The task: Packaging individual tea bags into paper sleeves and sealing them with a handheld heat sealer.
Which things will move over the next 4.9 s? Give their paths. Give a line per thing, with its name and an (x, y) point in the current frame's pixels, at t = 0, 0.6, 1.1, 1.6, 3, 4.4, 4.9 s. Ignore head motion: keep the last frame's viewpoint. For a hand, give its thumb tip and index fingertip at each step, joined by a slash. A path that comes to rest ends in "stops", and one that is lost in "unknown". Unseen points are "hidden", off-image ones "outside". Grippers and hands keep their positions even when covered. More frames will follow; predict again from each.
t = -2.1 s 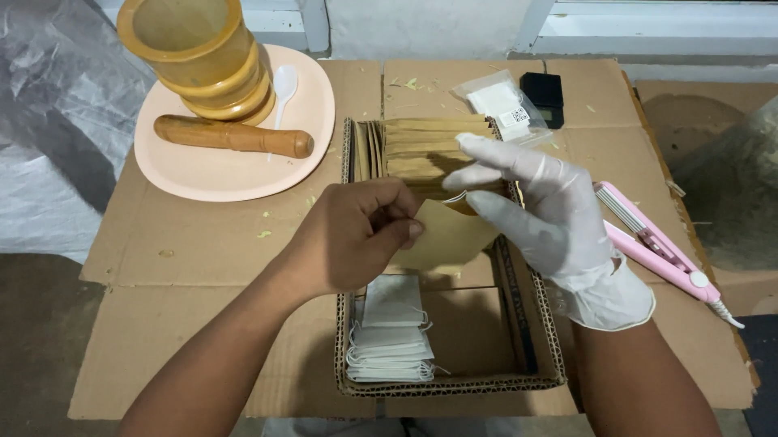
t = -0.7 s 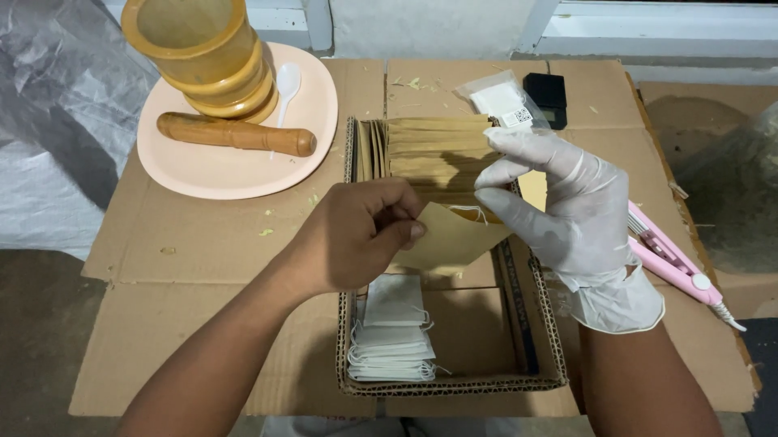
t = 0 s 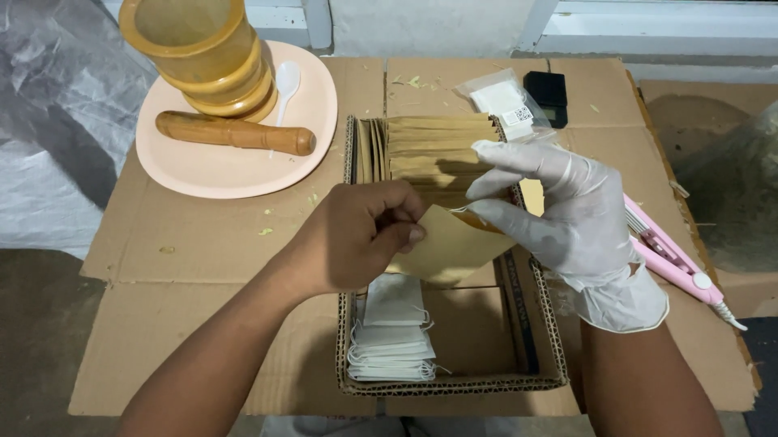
brown paper sleeve: (452, 245) (449, 240) (452, 235) (446, 232) (443, 219) (446, 222) (456, 233)
left hand: (413, 227)/(413, 236) (415, 223)/(411, 230) (417, 227)/(409, 233) (411, 219)/(407, 228) (407, 210)/(401, 192) (400, 214)/(393, 197) (459, 262)/(453, 137)
right hand: (475, 206)/(480, 150) (486, 209)/(485, 167) (466, 242)/(463, 167) (485, 212)/(503, 134) (463, 214)/(458, 179) (476, 211)/(478, 166) (482, 223)/(471, 173)

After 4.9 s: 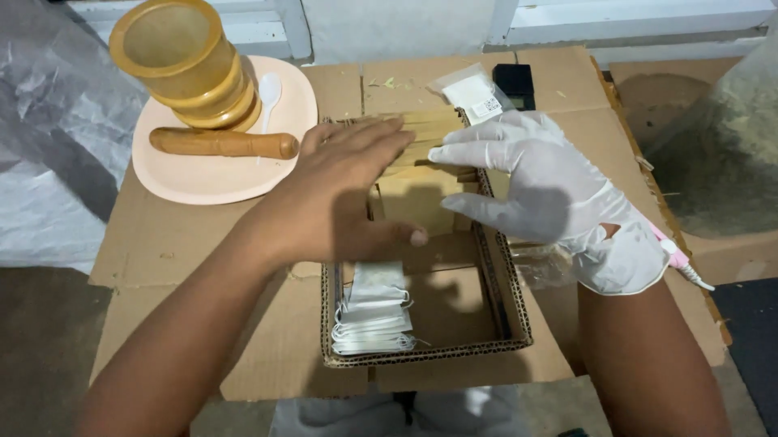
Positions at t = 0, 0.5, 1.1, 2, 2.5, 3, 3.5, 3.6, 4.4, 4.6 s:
pink handheld heat sealer: (664, 244) (664, 244) (664, 244) (730, 212) (584, 146) (442, 166) (453, 164) (452, 161) (449, 155) (449, 152)
left hand: (425, 240)/(413, 129) (535, 256)/(546, 135) (624, 272)/(617, 183) (593, 238)/(642, 164) (464, 202)/(515, 87) (387, 233)/(367, 199) (394, 194)/(389, 197) (395, 196)/(389, 195) (396, 190)/(389, 187) (393, 192)/(387, 194)
right hand: (447, 205)/(433, 160) (545, 203)/(540, 157) (623, 228)/(639, 188) (656, 261)/(661, 205) (547, 184)/(530, 121) (456, 177)/(449, 137) (465, 179)/(458, 138) (461, 175)/(454, 138) (453, 174)/(454, 139) (455, 175)/(454, 146)

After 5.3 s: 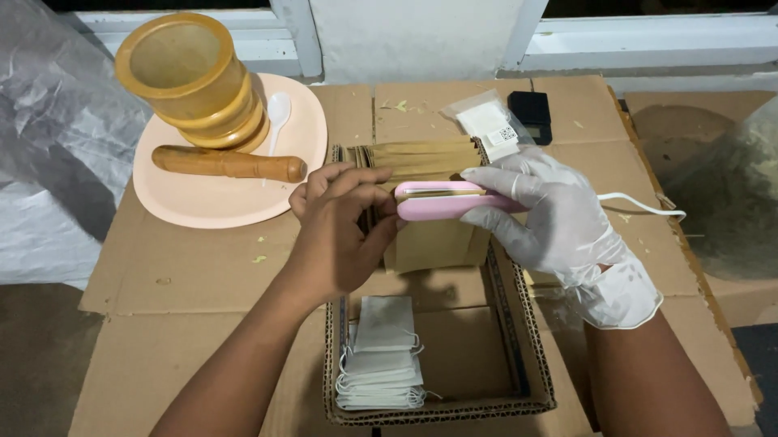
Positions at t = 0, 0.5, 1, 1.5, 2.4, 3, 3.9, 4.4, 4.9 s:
brown paper sleeve: (433, 237) (434, 237) (433, 240) (430, 237) (429, 252) (434, 246) (457, 247) (441, 253) (443, 233)
left hand: (399, 223)/(391, 226) (401, 223)/(395, 220) (414, 238)/(398, 234) (414, 242)/(388, 245) (403, 227)/(435, 209) (430, 253)/(413, 190) (461, 232)/(456, 193) (459, 242)/(453, 174) (437, 231)/(407, 209)
right hand: (466, 215)/(469, 175) (469, 211)/(470, 175) (469, 209)/(472, 175) (465, 209)/(465, 185) (453, 215)/(457, 188) (469, 202)/(472, 212) (476, 197)/(483, 207) (479, 195)/(481, 207) (482, 192)/(479, 200)

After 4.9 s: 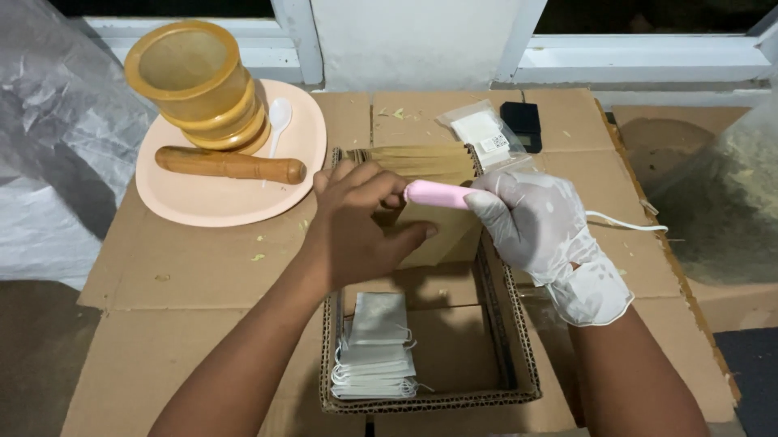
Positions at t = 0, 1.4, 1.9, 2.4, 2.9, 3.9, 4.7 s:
left hand: (432, 230)/(404, 208) (435, 226)/(394, 222) stops

